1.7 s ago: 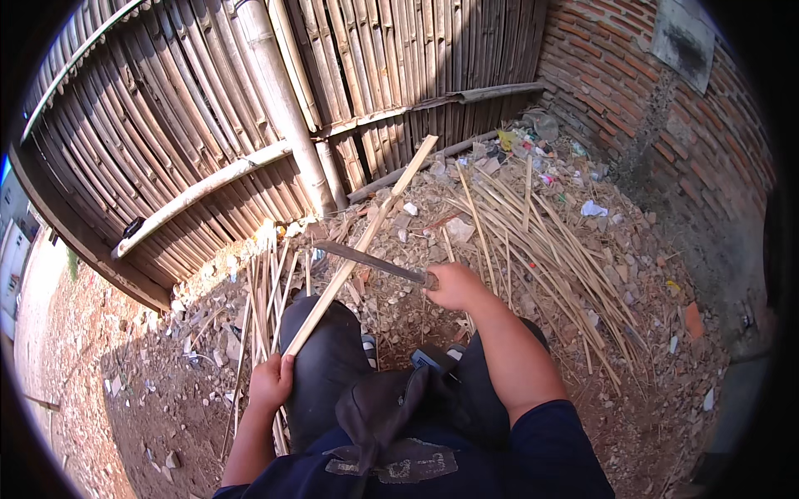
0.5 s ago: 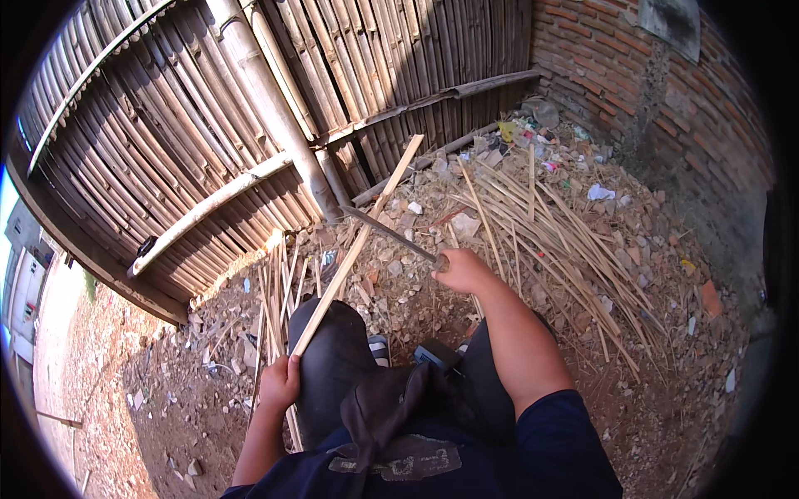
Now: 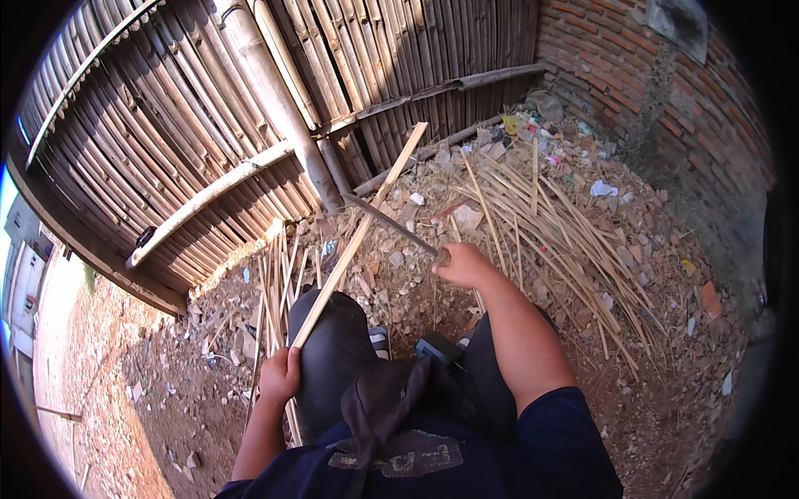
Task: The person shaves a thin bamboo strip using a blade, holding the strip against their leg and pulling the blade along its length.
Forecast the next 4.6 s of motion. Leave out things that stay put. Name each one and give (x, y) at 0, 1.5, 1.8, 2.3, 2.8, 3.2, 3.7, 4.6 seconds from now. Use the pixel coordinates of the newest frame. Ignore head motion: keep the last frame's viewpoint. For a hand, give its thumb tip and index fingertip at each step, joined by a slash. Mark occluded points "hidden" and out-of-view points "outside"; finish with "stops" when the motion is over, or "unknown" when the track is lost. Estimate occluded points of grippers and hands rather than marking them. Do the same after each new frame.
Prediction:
long metal blade with handle: (397, 227) (386, 239) (387, 253) (380, 261) (397, 240) stops
right hand: (435, 272)/(442, 252) (435, 279)/(438, 263) (441, 283)/(442, 266) (435, 289)/(437, 273) (441, 278)/(445, 259) (441, 280)/(444, 258) (441, 279)/(447, 261) (437, 282)/(441, 259)

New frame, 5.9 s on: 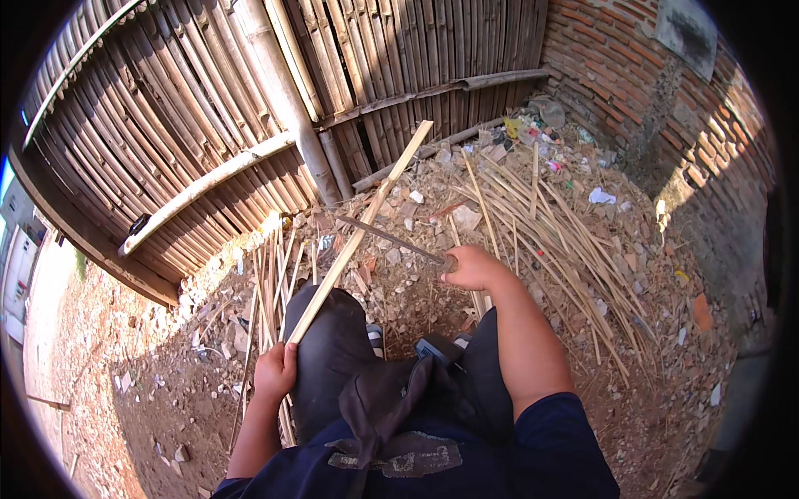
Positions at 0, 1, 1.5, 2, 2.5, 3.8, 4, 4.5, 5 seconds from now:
long thin bamboo strip: (357, 236) (356, 234) (352, 236) (349, 234) (349, 237) (342, 246) (356, 246) stops
long metal blade with handle: (397, 241) (381, 265) (372, 261) (415, 219) (411, 233) (434, 218) (399, 249) (421, 224) (422, 218)
left hand: (293, 344)/(285, 363) (291, 345)/(283, 362) (291, 345)/(283, 362) (291, 344)/(284, 361) (290, 344)/(284, 360) (287, 360)/(276, 379) (297, 355)/(286, 371) stops
right hand: (444, 279)/(445, 262) (439, 290)/(438, 274) (437, 291)/(431, 269) (454, 270)/(456, 255) (457, 274)/(456, 254) (469, 270)/(475, 248) (452, 284)/(454, 266) (454, 274)/(459, 257) (457, 268)/(460, 248)

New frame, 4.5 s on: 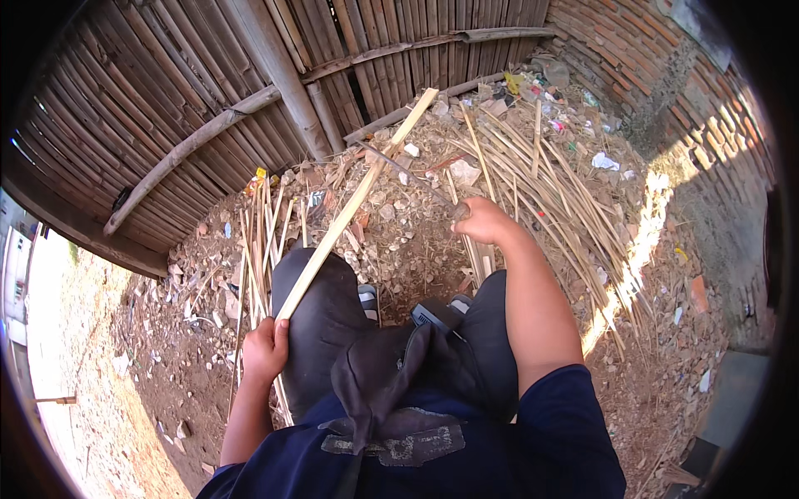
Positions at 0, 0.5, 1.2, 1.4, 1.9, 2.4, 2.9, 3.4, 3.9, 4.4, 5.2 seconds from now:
long thin bamboo strip: (352, 206) (348, 203) (342, 198) (346, 196) (346, 192) (346, 196) stops
long metal blade with handle: (415, 178) (416, 172) (380, 209) (409, 181) (384, 210) (381, 210) (409, 176) (395, 192) (392, 193) (389, 192) (384, 203)
right hand: (452, 233)/(456, 214) (455, 226)/(457, 205) (444, 242)/(441, 217) (453, 234)/(453, 210) (441, 244)/(438, 222) (441, 240)/(441, 218) (447, 229)/(451, 207) (444, 236)/(447, 212) (441, 237)/(445, 212) (437, 240)/(440, 216) (443, 242)/(439, 220)

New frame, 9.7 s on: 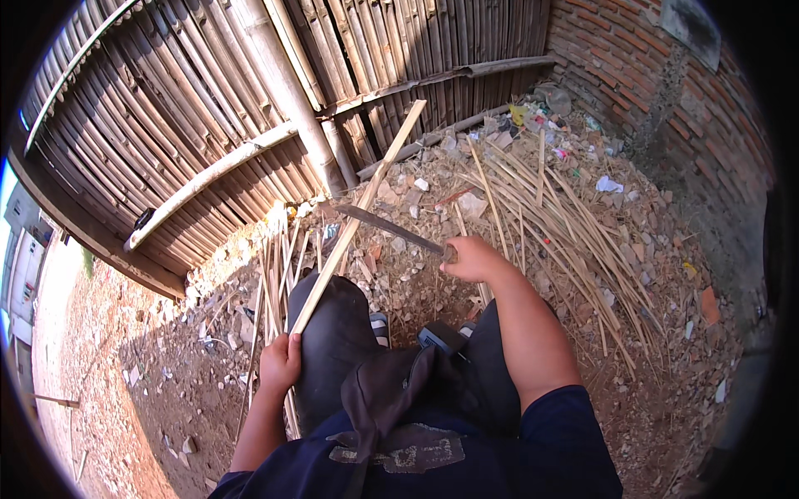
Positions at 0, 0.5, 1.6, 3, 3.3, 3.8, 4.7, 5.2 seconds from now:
long metal blade with handle: (396, 230) (395, 229) (402, 233) (384, 252) (414, 219) (415, 224) (406, 221) (406, 221)
right hand: (443, 270)/(445, 246) (442, 271)/(447, 247) (452, 268)/(451, 247) (443, 283)/(439, 266) (456, 265)/(459, 245) (457, 267)/(460, 242) (448, 270)/(455, 245) (447, 271)/(454, 246)

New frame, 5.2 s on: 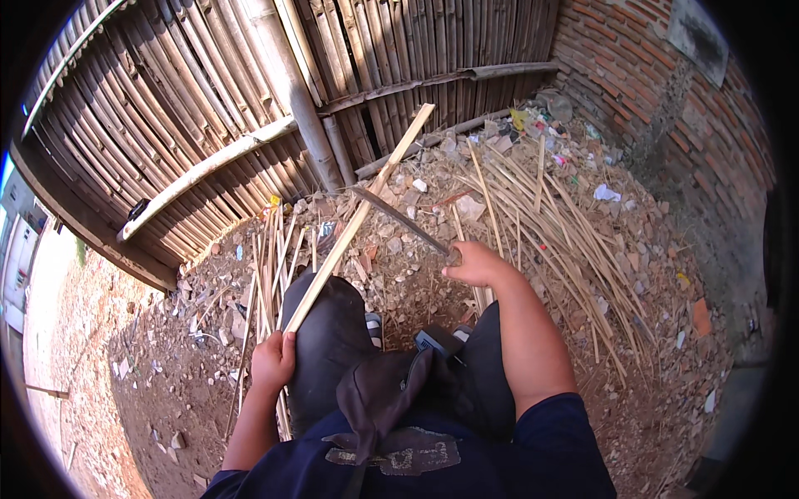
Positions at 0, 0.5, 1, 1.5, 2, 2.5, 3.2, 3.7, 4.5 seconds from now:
long metal blade with handle: (406, 222) (406, 222) (404, 222) (402, 220) (402, 222) (416, 217) (407, 234) (400, 238) (412, 233)
right hand: (445, 275)/(453, 249) (444, 274)/(453, 250) (442, 276)/(451, 253) (442, 275)/(450, 253) (440, 277)/(448, 256) (459, 264)/(463, 240) (451, 275)/(454, 259) stops

